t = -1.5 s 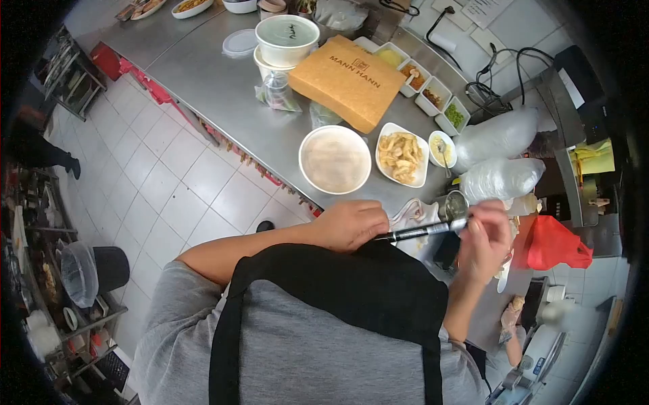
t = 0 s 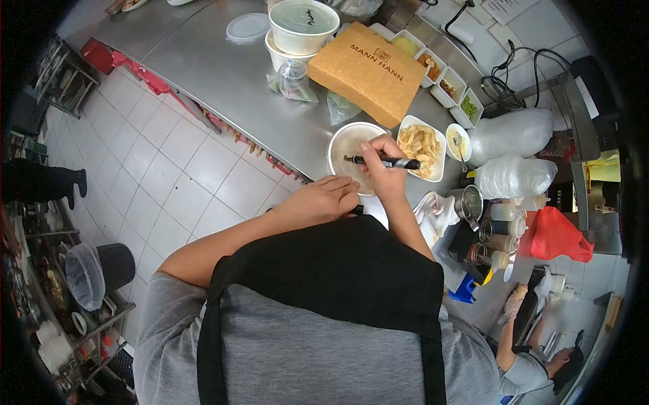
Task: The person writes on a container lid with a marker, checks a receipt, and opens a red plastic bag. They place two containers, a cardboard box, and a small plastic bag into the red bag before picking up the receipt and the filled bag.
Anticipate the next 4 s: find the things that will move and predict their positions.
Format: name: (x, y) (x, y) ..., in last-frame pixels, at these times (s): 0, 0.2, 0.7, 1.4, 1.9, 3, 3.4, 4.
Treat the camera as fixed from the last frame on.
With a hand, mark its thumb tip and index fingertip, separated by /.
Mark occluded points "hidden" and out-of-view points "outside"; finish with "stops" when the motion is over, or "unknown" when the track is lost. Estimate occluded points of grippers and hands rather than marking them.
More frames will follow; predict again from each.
black marker: (383, 162) (384, 163) (390, 163) (402, 163) (401, 163) (409, 162) stops
right hand: (362, 145)/(369, 157) (368, 144)/(373, 154) (372, 144)/(378, 157) (387, 143)/(391, 155) (384, 145)/(389, 157) (397, 144)/(399, 157) stops

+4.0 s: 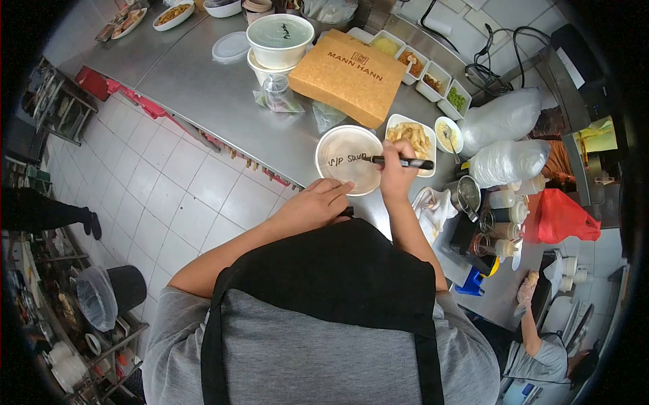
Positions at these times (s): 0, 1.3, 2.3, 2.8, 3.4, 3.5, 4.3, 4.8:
black marker: (398, 162) (579, 280) hidden hidden hidden hidden hidden hidden
white soup tub with beige-looking lid: (349, 160) (357, 163) (353, 46) stops
white paper receipt: hidden hidden hidden hidden hidden outside (323, 153) (324, 154)
left hand: (344, 219)/(340, 201) (380, 152)/(377, 125) (318, 25)/(317, 41) (220, 106)/(210, 93) (219, 103)/(209, 90) unknown
right hand: (385, 143)/(387, 158) (576, 253)/(583, 258) unknown

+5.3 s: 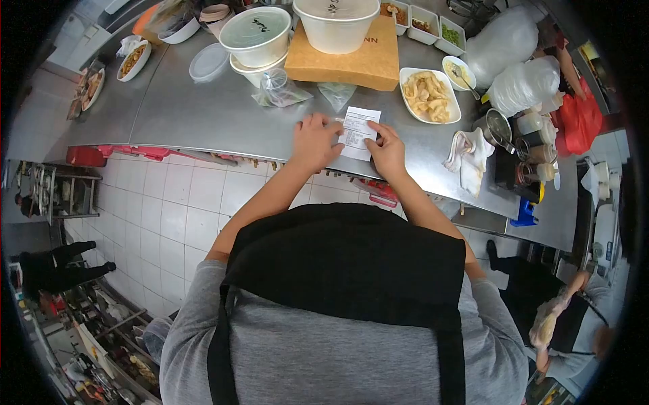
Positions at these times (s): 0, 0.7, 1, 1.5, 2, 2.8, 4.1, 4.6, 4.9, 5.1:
white paper receipt: (358, 134) (357, 134) (357, 134) (353, 133) outside hidden hidden hidden hidden hidden
left hand: (336, 146)/(341, 133) (339, 149)/(342, 137) (337, 149)/(340, 139) (324, 142)/(315, 133) (259, 120)/(250, 119) (256, 119)/(247, 118) (381, 164)/(393, 153) stops

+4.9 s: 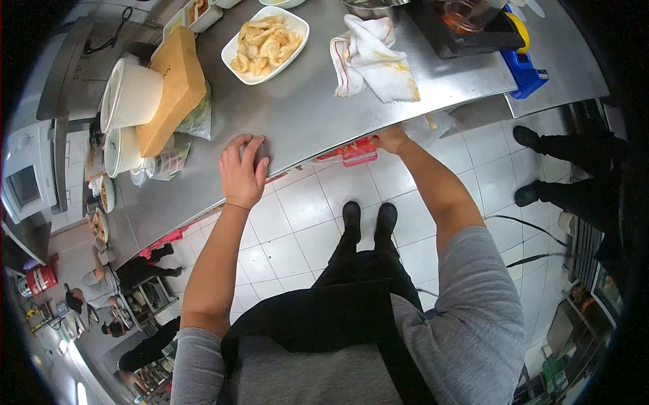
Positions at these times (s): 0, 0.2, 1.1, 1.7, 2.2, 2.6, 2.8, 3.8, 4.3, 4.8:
red plastic bag: (355, 150) (355, 150) (238, 323) (240, 312) (220, 298) (230, 279) (232, 309) (260, 292) (237, 283) (239, 328)
left hand: (266, 159)/(261, 139) (267, 159)/(261, 139) (223, 331)/(220, 323) (229, 316)/(226, 309) (194, 299)/(197, 288) (220, 299)/(218, 290) (211, 342)/(228, 322) (265, 287)/(281, 282) (171, 314)/(172, 308) (219, 333)/(210, 333)
right hand: (371, 145)/(371, 141) (375, 143)/(376, 145) (297, 323)/(279, 295) (208, 273)/(210, 261) (366, 55)/(383, 46) (250, 260)/(261, 249) (235, 274)/(233, 268) (247, 313)/(221, 309) (308, 231)/(297, 227) (214, 303)/(198, 296)

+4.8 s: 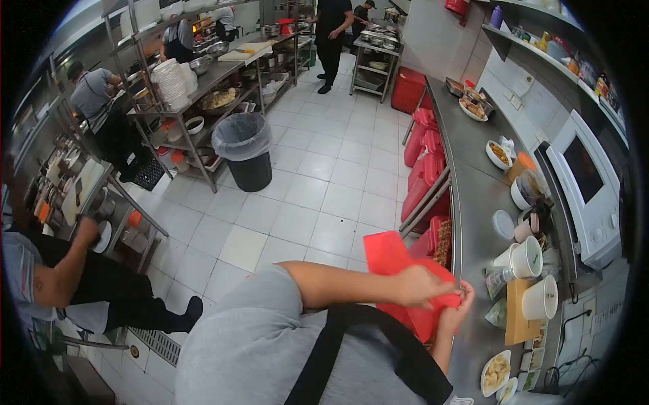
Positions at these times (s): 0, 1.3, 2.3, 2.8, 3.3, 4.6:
white soup tub with beige-looking lid: (540, 298) (540, 298) (540, 298) (540, 298) (549, 297) (499, 221)
red plastic bag: (416, 292) (430, 326) (453, 351) (476, 311) (474, 315) (466, 319)
left hand: (436, 293)/(440, 284) (430, 270)/(436, 267) (442, 294)/(447, 302) (472, 259)/(490, 253) (471, 273)/(496, 257) (462, 274)/(484, 260)
right hand: (445, 295)/(454, 283) (444, 387)/(478, 360) (480, 400)/(491, 393) (509, 357)/(509, 357) (556, 313)/(552, 315) (506, 236)/(500, 240)

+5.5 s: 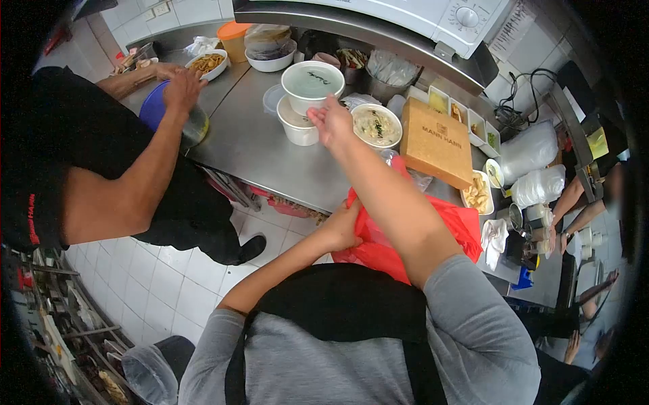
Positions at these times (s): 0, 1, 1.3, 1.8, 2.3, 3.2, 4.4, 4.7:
white lidded tub of noodles: (375, 129) (380, 112) (408, 173) (438, 220) (440, 213) stops
red plastic bag: (406, 233) (411, 242) (403, 226) (396, 222) (408, 213) stops
brown Mann Hann cardboard box: (437, 143) (437, 143) (437, 143) (437, 143) (437, 143) (437, 139) (284, 208) (304, 182)
left hand: (362, 242)/(362, 195) (369, 240)/(370, 191) (369, 222)/(363, 175) (356, 209)/(358, 172) (269, 99)/(239, 98) (423, 129)/(411, 134) (261, 232)/(252, 223) (293, 210)/(277, 204)
right hand: (333, 97)/(326, 105) (379, 130)/(376, 127) (425, 207)/(411, 191) (442, 238)/(435, 238) (446, 233)/(436, 233) (469, 153)/(464, 152) (435, 145)/(438, 131) (433, 154)/(420, 139)

